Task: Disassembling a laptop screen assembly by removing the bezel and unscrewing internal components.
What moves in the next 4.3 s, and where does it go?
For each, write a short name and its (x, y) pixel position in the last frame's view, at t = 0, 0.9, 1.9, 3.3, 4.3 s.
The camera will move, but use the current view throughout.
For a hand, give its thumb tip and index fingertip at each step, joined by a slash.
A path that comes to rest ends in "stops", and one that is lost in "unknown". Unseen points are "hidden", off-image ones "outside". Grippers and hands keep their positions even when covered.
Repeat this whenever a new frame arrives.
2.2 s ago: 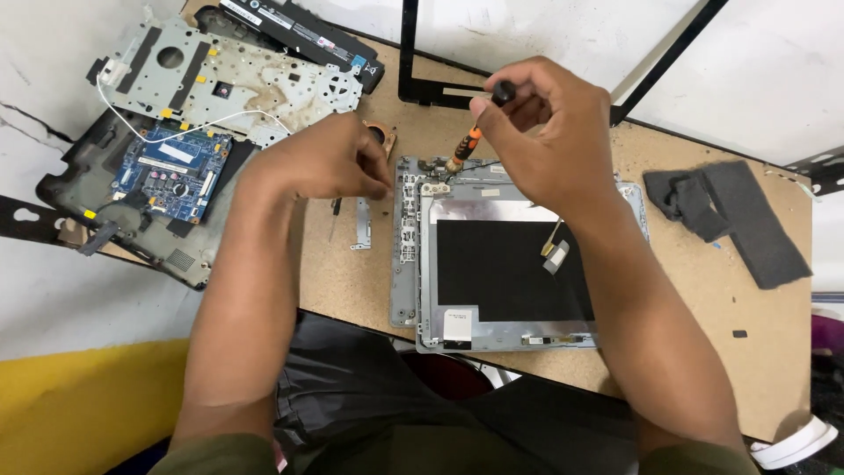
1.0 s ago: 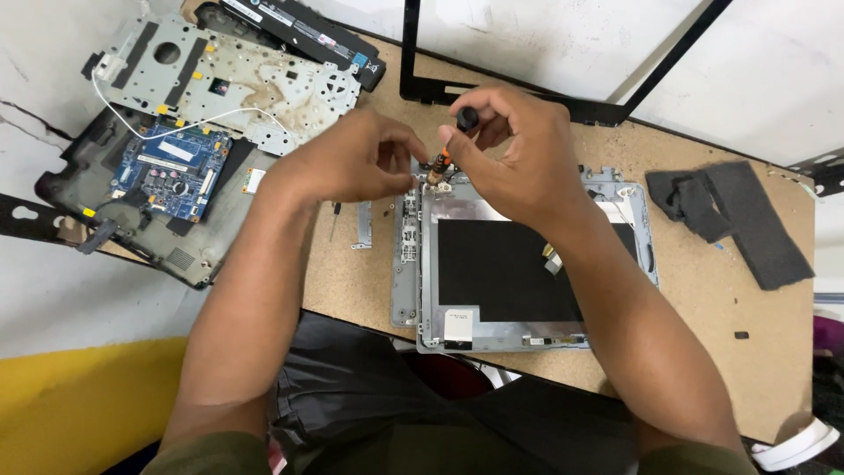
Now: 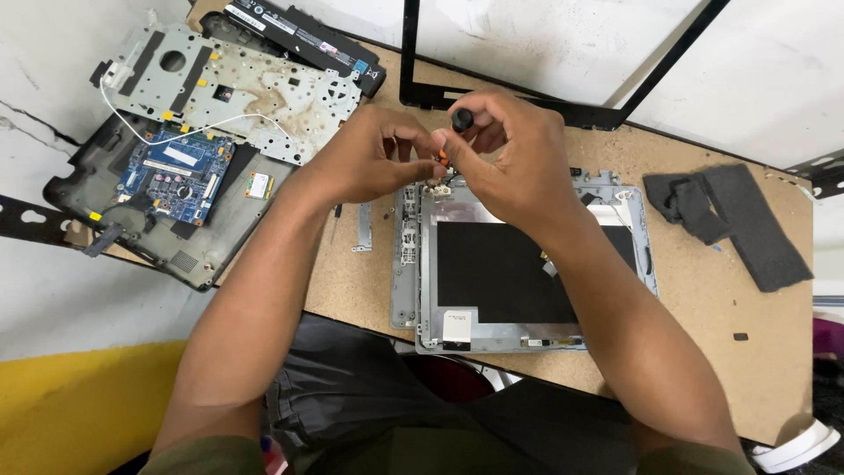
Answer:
left hand: (449, 173)/(444, 169) (459, 155)/(443, 162) (451, 157)/(438, 160) (447, 159)/(427, 163) (450, 182)/(436, 170)
right hand: (435, 134)/(445, 124) (433, 138)/(440, 118) (441, 144)/(422, 117) (421, 144)/(430, 123) (424, 143)/(424, 118)

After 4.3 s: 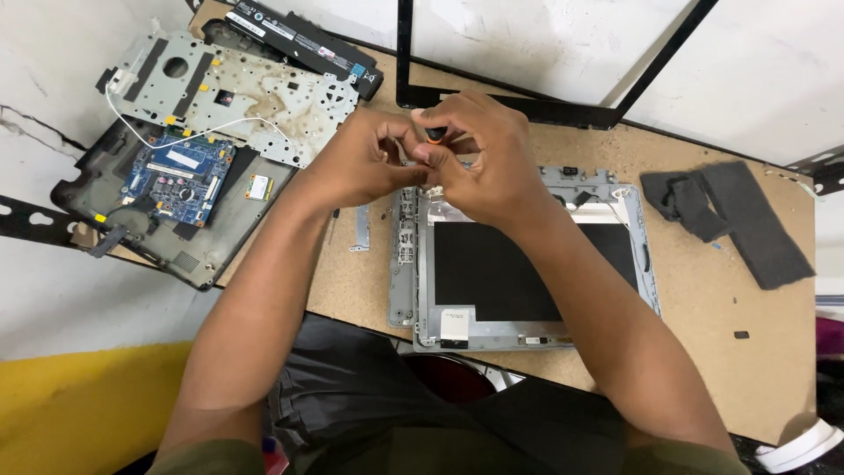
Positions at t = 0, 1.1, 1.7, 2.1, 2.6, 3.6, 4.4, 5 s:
left hand: (445, 181)/(431, 170) (447, 178)/(435, 162) (437, 181)/(427, 169) (444, 176)/(430, 171) (446, 181)/(438, 175) (443, 185)/(441, 170) (446, 188)/(426, 155) (439, 135)/(443, 117)
right hand: (417, 142)/(416, 118) (415, 145)/(433, 118) (413, 144)/(421, 117) (408, 146)/(420, 121) (408, 145)/(416, 120) (410, 142)/(407, 121) (416, 145)/(433, 136) (413, 159)/(428, 155)

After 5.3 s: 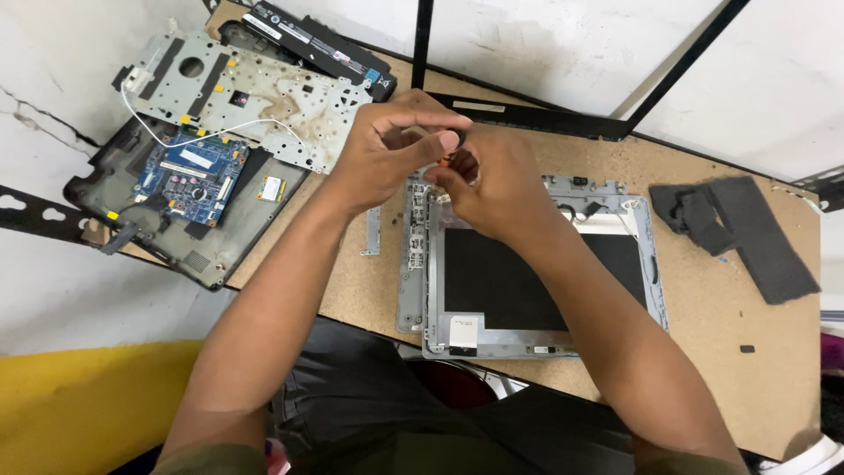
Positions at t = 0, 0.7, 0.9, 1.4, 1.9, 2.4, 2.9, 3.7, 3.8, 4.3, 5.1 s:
left hand: (452, 148)/(459, 128) (459, 150)/(466, 130) (457, 150)/(465, 134) (462, 157)/(461, 141) (465, 145)/(447, 135) (463, 152)/(453, 134) (463, 170)/(458, 158) (458, 182)/(461, 183) (458, 183)/(456, 184) (455, 180)/(439, 186) (473, 178)/(445, 172)
right hand: (429, 170)/(444, 168) (433, 172)/(437, 171) (437, 172)/(429, 162) (445, 175)/(441, 168) (432, 168)/(427, 152) (452, 153)/(459, 111) (437, 152)/(455, 151) (440, 145)/(460, 152) (440, 146)/(458, 152) (437, 151)/(455, 154) (440, 140)/(457, 141)

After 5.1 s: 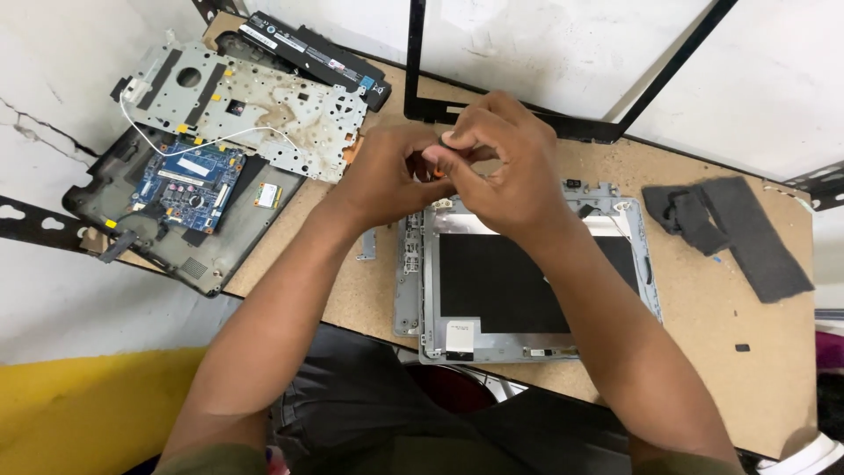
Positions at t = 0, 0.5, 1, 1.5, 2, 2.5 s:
left hand: (467, 181)/(439, 175) (450, 186)/(438, 176) (449, 183)/(454, 174) (445, 184)/(453, 171) (447, 185)/(450, 170) (448, 190)/(446, 179)
right hand: (433, 144)/(450, 144) (427, 151)/(448, 152) (445, 141)/(454, 149) (438, 143)/(444, 146) (429, 148)/(433, 142) (438, 158)/(425, 128)

